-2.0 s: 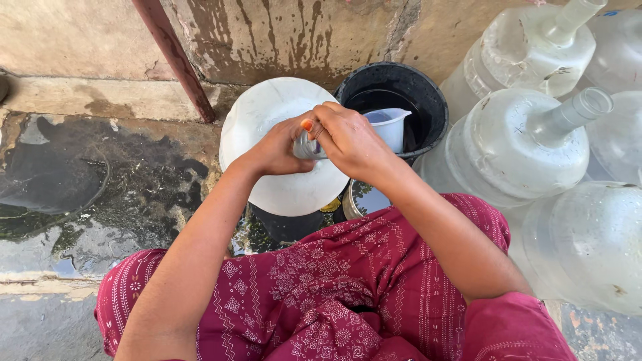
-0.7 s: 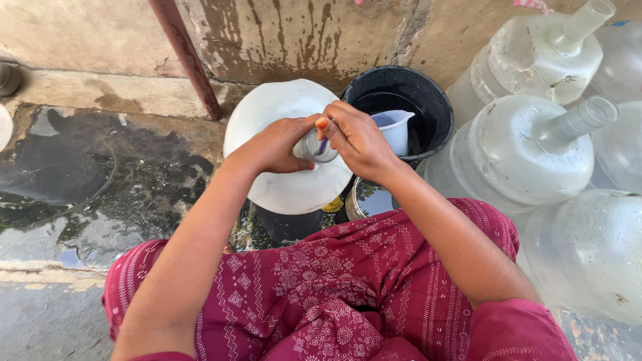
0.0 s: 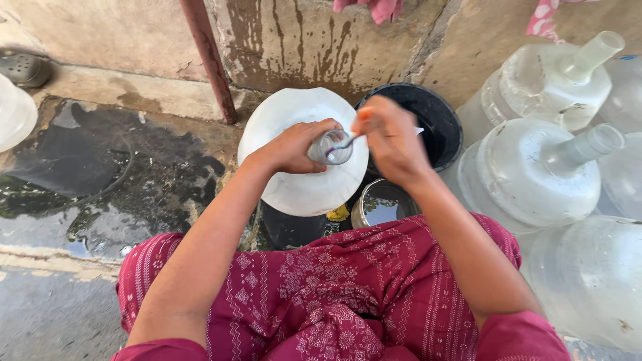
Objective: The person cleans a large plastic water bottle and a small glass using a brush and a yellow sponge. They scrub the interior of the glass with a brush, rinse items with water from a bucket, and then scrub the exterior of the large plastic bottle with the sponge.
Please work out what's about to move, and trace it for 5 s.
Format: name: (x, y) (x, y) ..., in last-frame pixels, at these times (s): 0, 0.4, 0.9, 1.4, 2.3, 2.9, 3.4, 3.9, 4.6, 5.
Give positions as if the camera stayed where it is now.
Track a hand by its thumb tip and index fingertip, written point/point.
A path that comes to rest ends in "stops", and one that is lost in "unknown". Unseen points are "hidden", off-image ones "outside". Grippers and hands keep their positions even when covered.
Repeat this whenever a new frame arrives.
large translucent plastic water bottle: (302, 153) (301, 154) (303, 156) (303, 152) (303, 158) (301, 161) (294, 160) (296, 166) (302, 161) (305, 161)
purple and white toothbrush: (347, 141) (341, 140) (341, 141) (346, 142) (371, 129) (372, 133) (370, 139) (344, 144) (372, 140) (355, 140)
left hand: (323, 172)/(338, 132) (323, 172)/(341, 126) (324, 172)/(339, 129) (342, 162)/(338, 120) (333, 168)/(336, 132) (330, 171)/(338, 134) (323, 170)/(332, 135) (330, 175)/(337, 132) (322, 175)/(333, 138) (325, 178)/(338, 140)
right hand: (369, 112)/(361, 125) (339, 122)/(340, 136) (337, 126)/(343, 132) (342, 124)/(343, 132) (397, 109)/(387, 116) (392, 115)/(381, 120) (393, 117)/(380, 125) (350, 128)/(346, 139) (400, 118)/(388, 129) (370, 121)/(367, 127)

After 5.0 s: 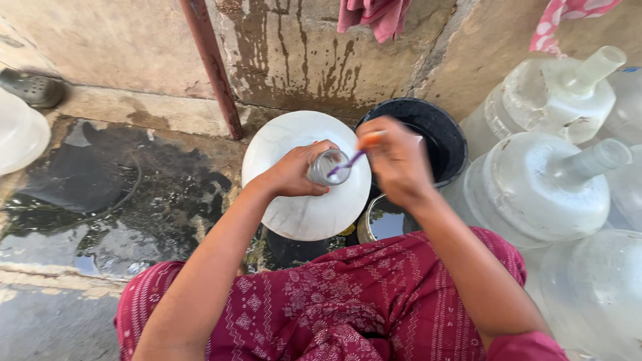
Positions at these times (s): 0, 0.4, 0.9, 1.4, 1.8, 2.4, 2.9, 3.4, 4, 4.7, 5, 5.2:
large translucent plastic water bottle: (306, 176) (305, 176) (307, 178) (312, 174) (312, 175) (307, 170) (308, 169) (310, 168) (287, 153) (287, 142) (286, 141) (281, 140)
purple and white toothbrush: (355, 158) (335, 167) (333, 172) (347, 164) (348, 167) (344, 162) (345, 162) (341, 161) (392, 184) hidden hidden hidden
yellow sponge: (348, 230) (348, 230) (348, 230) (348, 230) (348, 230) (348, 230) (348, 230) (348, 230) (348, 230) (339, 212) (335, 214) (330, 203)
left hand: (325, 194)/(339, 156) (326, 194)/(338, 158) (326, 197)/(340, 158) (340, 184)/(341, 140) (332, 193)/(346, 152) (327, 188)/(342, 150) (330, 188)/(346, 148) (329, 188)/(345, 152) (311, 153)/(316, 122) (308, 144)/(305, 116) (305, 142)/(304, 115) (300, 137)/(301, 111)
right hand: (370, 141)/(367, 146) (338, 163)/(336, 159) (336, 171)/(334, 165) (350, 155)/(348, 154) (358, 161)/(355, 161) (342, 149)/(346, 155) (337, 156)/(344, 154) (339, 149)/(345, 151) (380, 181)/(386, 180) (345, 212)/(344, 206) (341, 213)/(341, 210) (332, 196)/(332, 194)

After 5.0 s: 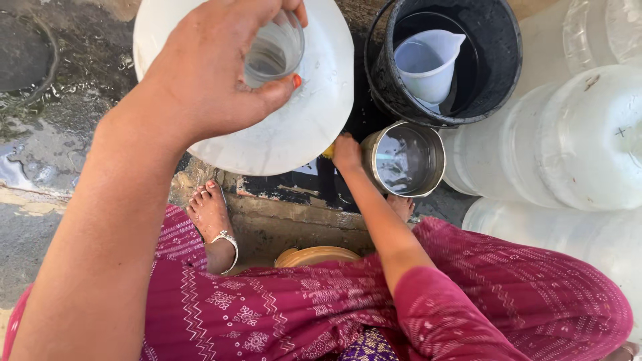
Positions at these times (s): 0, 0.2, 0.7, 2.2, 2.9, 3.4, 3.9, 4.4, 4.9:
large translucent plastic water bottle: (249, 82) (241, 75) (205, 88) (197, 100) (200, 99) (210, 114) (203, 100) (213, 102) (199, 79)
yellow sponge: (329, 149) (323, 148) (333, 184) hidden hidden (163, 112) hidden hidden (225, 171)
left hand: (290, 84)/(290, 26) (281, 69)/(285, 11) (262, 76)/(256, 8) (259, 72)/(252, 51) (254, 88)/(268, 23) (242, 25)/outside (161, 5)/outside (156, 17)/(140, 10) outside
right hand: (336, 145)/(337, 140) (328, 128)/(328, 124) (394, 59)/(402, 61) (281, 104)/(287, 79) (257, 169)/(272, 116) (268, 117)/(272, 55) (332, 18)/outside (308, 14)/outside (252, 177)/(278, 94)

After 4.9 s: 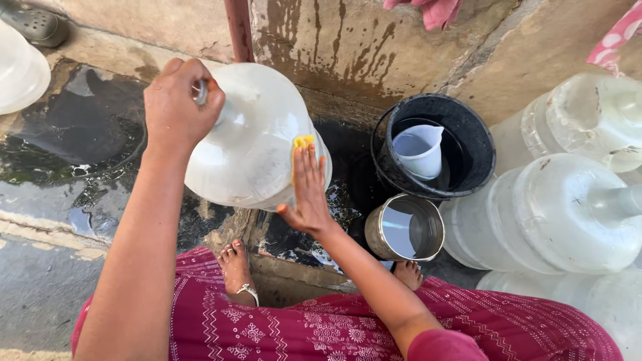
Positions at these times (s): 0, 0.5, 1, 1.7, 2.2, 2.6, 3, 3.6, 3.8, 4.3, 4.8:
large translucent plastic water bottle: (258, 140) (255, 145) (264, 167) (274, 155) (265, 157) (270, 158) (272, 157) (278, 157) (277, 157) (276, 145) (265, 145)
yellow sponge: (302, 148) (286, 128) (268, 92) (286, 172) (334, 162) (306, 152) (313, 146) (318, 136) (287, 126) (305, 142) (351, 181)
left hand: (215, 89)/(207, 86) (230, 87)/(219, 87) (250, 113)/(242, 105) (227, 84)/(223, 86) (197, 95)/(198, 89) (197, 107)/(187, 103) (201, 110)/(191, 108) (201, 109)/(188, 110) (194, 110)/(184, 110) (197, 98)/(185, 98) (176, 96)/(163, 100)
right hand: (283, 207)/(304, 153) (264, 188)/(282, 140) (272, 84)/(265, 76) (267, 221)/(281, 173) (323, 177)/(336, 145) (313, 182)/(316, 147) (332, 170)/(321, 144) (335, 148)/(319, 130) (308, 164)/(298, 131) (310, 182)/(312, 147) (358, 182)/(353, 176)

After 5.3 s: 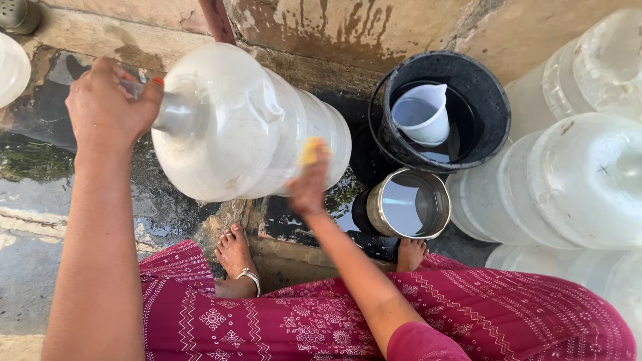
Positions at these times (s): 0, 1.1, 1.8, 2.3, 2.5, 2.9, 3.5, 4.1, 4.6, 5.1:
yellow sponge: (311, 151) (330, 131) (291, 115) (239, 174) (272, 73) (209, 188) (258, 190) (297, 157) (342, 149) (349, 152)
left hand: (154, 87)/(127, 83) (175, 91)/(152, 86) (211, 97)/(182, 80) (228, 91)/(197, 80) (231, 89)/(199, 74) (221, 75)/(193, 71) (200, 74)/(177, 69) (183, 82)/(166, 77) (166, 84)/(159, 80) (157, 95)/(148, 91)
right hand: (293, 181)/(314, 150) (323, 161)/(328, 131) (292, 146)/(295, 101) (222, 241)/(218, 183) (268, 103)/(271, 59) (192, 256)/(201, 190) (235, 244)/(243, 198) (275, 224)/(297, 171) (348, 156)/(345, 143) (348, 155)/(352, 147)

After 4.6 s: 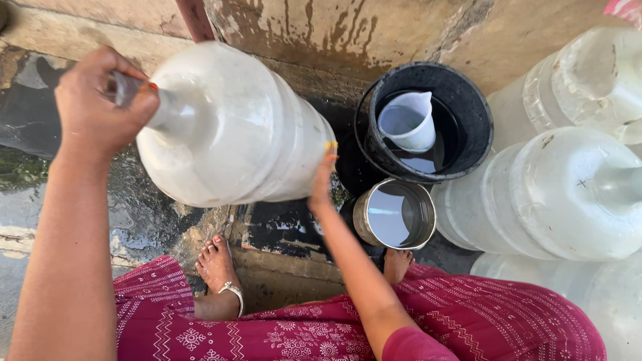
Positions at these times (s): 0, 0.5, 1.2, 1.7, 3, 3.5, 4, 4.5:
large translucent plastic water bottle: (235, 127) (238, 122) (226, 128) (220, 128) (222, 123) (218, 128) (201, 143) (214, 145)
yellow sponge: (330, 149) (337, 152) (319, 129) (333, 156) (253, 126) (277, 93) (244, 65) (104, 127)
left hand: (142, 86)/(135, 81) (134, 97)/(124, 93) (160, 84)/(145, 81) (121, 84)/(119, 84) (136, 65)/(116, 65) (146, 63)/(124, 64) (172, 74)/(146, 67) (159, 68)/(144, 65)
right hand: (336, 157)/(333, 143) (336, 156)/(339, 147) (333, 143)/(326, 128) (332, 154)/(333, 144) (264, 167)/(273, 125) (284, 130)/(285, 92) (230, 97)/(243, 59) (73, 203)/(100, 127)

